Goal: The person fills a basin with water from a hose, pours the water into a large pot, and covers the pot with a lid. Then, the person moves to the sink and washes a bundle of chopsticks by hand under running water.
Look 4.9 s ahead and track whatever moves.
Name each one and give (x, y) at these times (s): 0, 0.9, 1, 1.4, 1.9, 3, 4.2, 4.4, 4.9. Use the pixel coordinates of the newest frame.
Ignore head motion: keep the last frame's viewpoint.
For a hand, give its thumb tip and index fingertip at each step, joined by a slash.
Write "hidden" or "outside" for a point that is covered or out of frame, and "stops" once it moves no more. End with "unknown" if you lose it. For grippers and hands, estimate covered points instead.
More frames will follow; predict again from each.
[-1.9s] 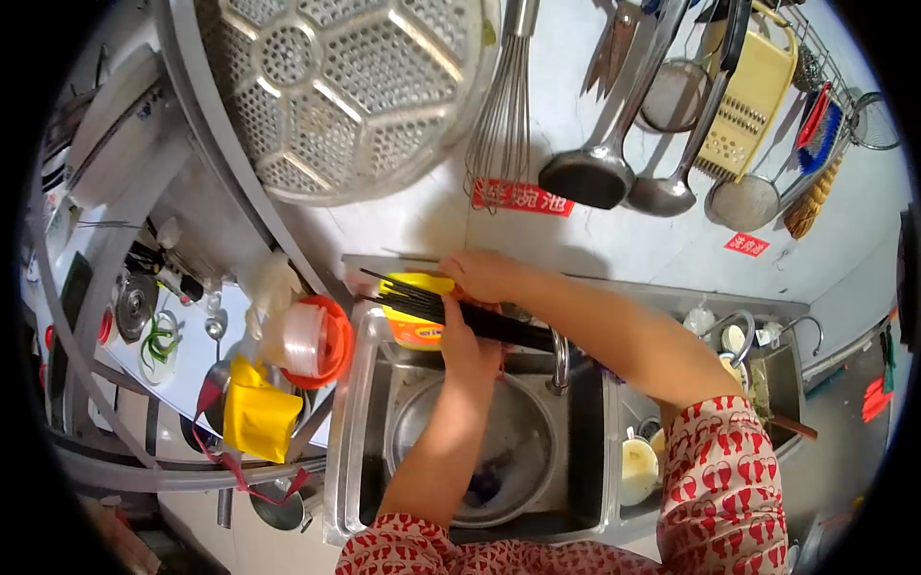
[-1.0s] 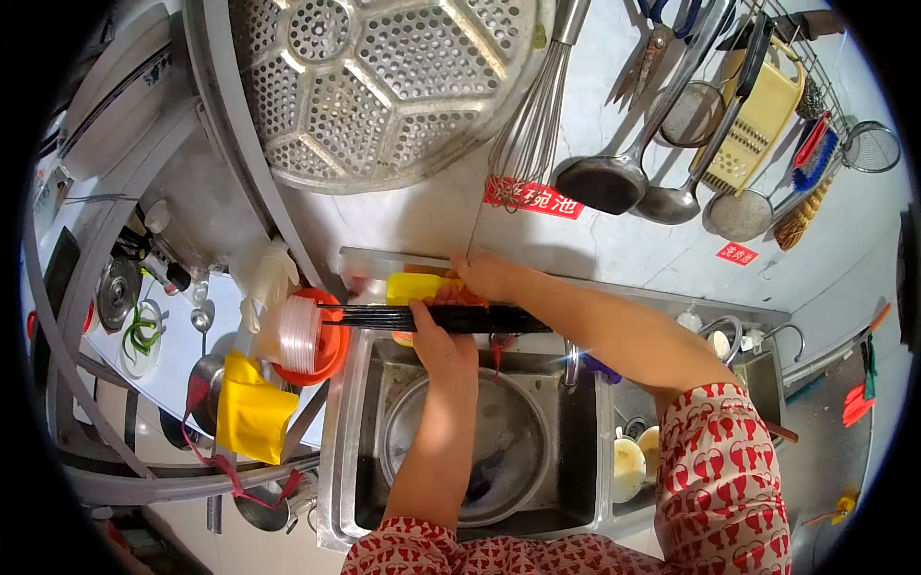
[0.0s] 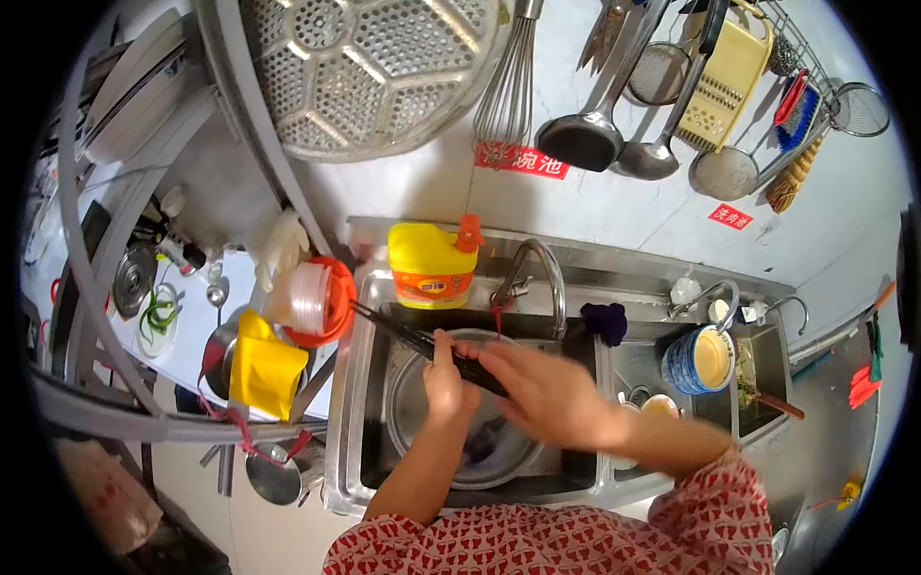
bundle of black chopsticks: (439, 352) (485, 404) (503, 412) (498, 411) (519, 425) (487, 415) (520, 432) (534, 431) (552, 450)
left hand: (443, 332)/(454, 341) (477, 378)/(493, 395) (509, 389)/(520, 403) (508, 399)/(519, 411) (490, 374)/(497, 386) (437, 373)/(454, 397) (485, 377)/(496, 388) (512, 388)/(520, 398) (479, 386)/(508, 383)
right hand: (502, 390)/(488, 343) (568, 400)/(540, 414) (567, 410)/(542, 410) (539, 449)/(538, 430) (545, 465)/(543, 454) (572, 421)/(550, 425) (554, 478)/(546, 472) (561, 464)/(554, 474) (572, 464)/(562, 477)

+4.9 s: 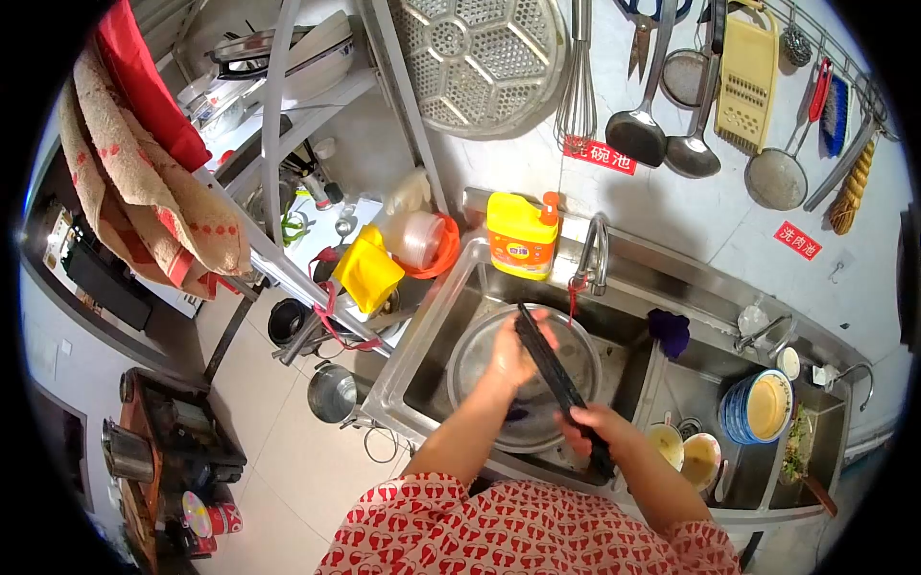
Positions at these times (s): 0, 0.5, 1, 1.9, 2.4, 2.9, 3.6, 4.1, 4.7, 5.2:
bundle of black chopsticks: (561, 385) (547, 365) (537, 358) (572, 373) (544, 354) (545, 374) (533, 377) (515, 361) (531, 338) (530, 351)
left hand: (518, 306)/(542, 312) (519, 311)/(531, 323) (527, 327)/(538, 345) (571, 329)/(581, 336) (545, 325)/(548, 342) (522, 313)/(531, 319) (513, 351)/(532, 357) (518, 357)/(531, 356) (516, 329)/(542, 329) (520, 330)/(524, 331)
right hand: (573, 404)/(562, 419) (566, 396)/(555, 397) (583, 384)/(582, 381) (584, 384)/(566, 401) (557, 407)/(562, 393) (571, 402)/(556, 420) (538, 345)/(536, 346) (522, 348)/(520, 350) (529, 346)/(530, 333) (594, 359)/(587, 357)

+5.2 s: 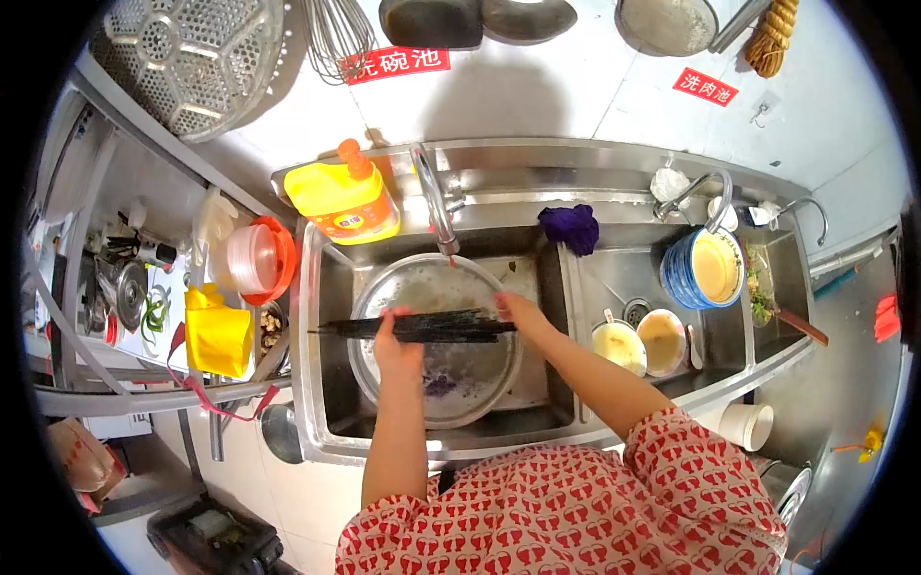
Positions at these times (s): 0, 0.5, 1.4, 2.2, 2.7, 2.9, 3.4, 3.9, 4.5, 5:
bundle of black chopsticks: (417, 328) (447, 299) (463, 316) (399, 277) (439, 282) (463, 309) (493, 316) (388, 285) (443, 287) (461, 314)
left hand: (393, 312)/(398, 311) (442, 283)/(443, 277) (410, 249)/(417, 242) (405, 261)/(419, 274) (446, 269)/(444, 246) (435, 265)/(437, 249) (453, 256)/(450, 230) (351, 267)/(366, 270) (423, 274)/(440, 257) (435, 284)/(439, 272)
right hand: (493, 302)/(486, 300) (455, 188)/(449, 175) (497, 368)/(488, 361) (451, 312)/(455, 296) (462, 321)/(463, 330) (487, 348)/(480, 344) (516, 346)/(511, 357) (470, 243)/(448, 268) (483, 337)/(474, 327) (497, 358)/(493, 359)

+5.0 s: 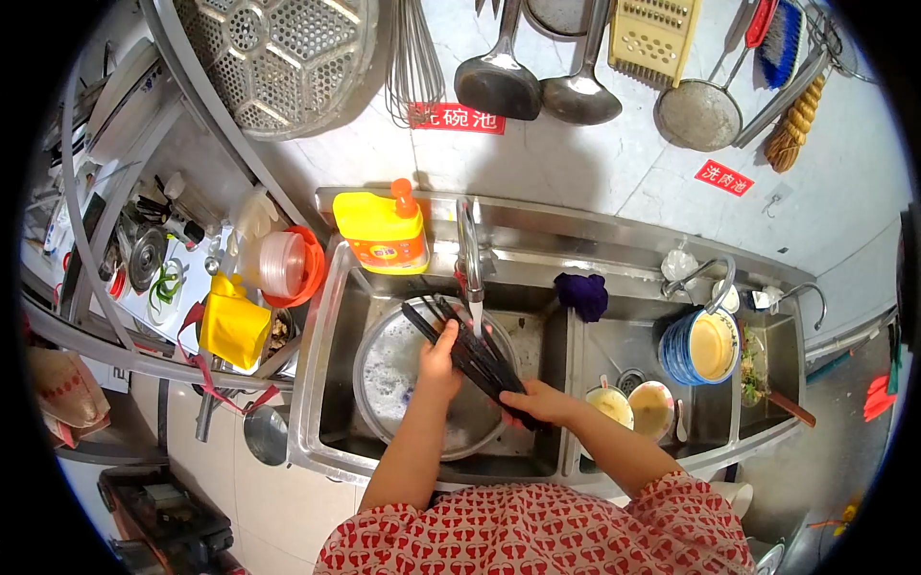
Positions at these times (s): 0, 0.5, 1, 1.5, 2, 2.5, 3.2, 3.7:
bundle of black chopsticks: (475, 356) (465, 335) (480, 340) (448, 325) (475, 338) (457, 343) (459, 356) (391, 354)
left hand: (458, 326)/(463, 315) (453, 309)/(474, 318) (478, 321)/(483, 317) (441, 304)/(457, 308) (466, 319)/(472, 307) (443, 313)/(449, 305) (446, 325)/(452, 325) (380, 332)/(391, 338)
right hand: (500, 401)/(496, 402) (493, 357)/(481, 381) (519, 382)/(509, 377) (533, 327)/(508, 346) (547, 356)/(531, 360) (512, 354)/(506, 368) (495, 262)/(493, 280) (490, 308)/(476, 316)

